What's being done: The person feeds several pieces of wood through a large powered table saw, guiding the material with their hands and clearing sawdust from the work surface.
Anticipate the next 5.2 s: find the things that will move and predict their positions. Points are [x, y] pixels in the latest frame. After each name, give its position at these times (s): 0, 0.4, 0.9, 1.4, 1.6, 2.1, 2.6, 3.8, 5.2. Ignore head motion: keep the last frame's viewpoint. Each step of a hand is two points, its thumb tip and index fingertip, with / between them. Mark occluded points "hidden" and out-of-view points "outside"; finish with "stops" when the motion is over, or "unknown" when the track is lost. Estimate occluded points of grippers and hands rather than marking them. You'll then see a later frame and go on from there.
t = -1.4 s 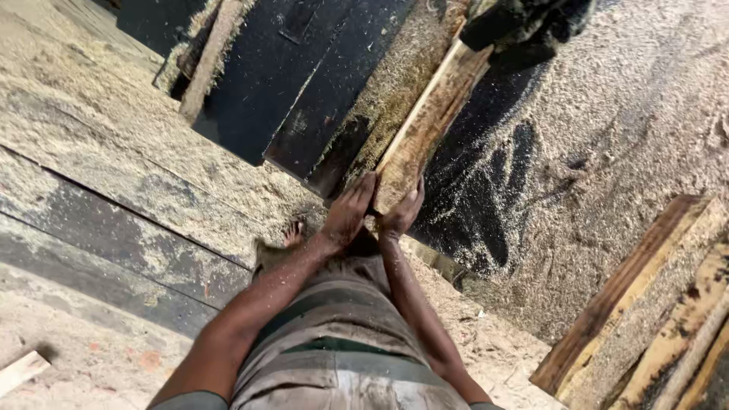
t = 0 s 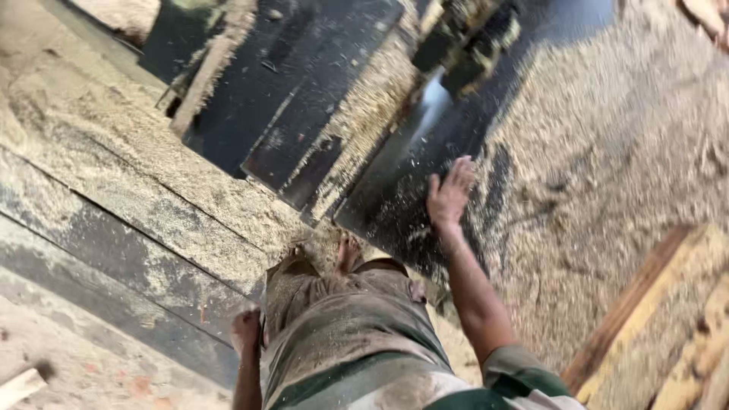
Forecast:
long rough wooden plank: hidden [453, 78] [403, 181] [354, 202] [369, 187] [398, 110] [403, 125] [425, 89] [466, 82]
left hand: [257, 301]/[251, 298] [238, 283]/[231, 271] [346, 266]/[331, 243] [285, 305]/[285, 293] [295, 287]/[290, 286] [363, 216]/[351, 167] [373, 206]/[360, 156] [377, 140]/[385, 118] [280, 279]/[278, 270]
right hand: [433, 172]/[463, 156] [411, 213]/[409, 212] [373, 196]/[423, 192] [304, 240]/[364, 227] [316, 220]/[375, 209] [352, 165]/[396, 163] [391, 142]/[414, 143] [428, 134]/[431, 123] [367, 225]/[366, 218]

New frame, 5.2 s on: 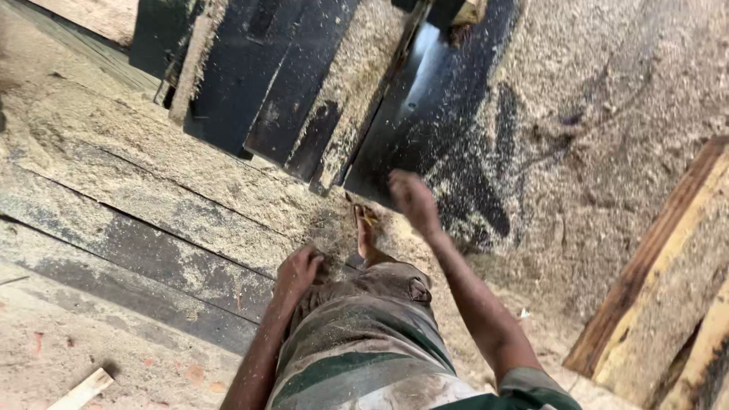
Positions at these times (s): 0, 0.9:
long rough wooden plank: [467, 17] [381, 149]
left hand: [321, 259]/[318, 252] [340, 282]/[334, 270]
right hand: [395, 187]/[392, 181] [346, 206]/[389, 189]

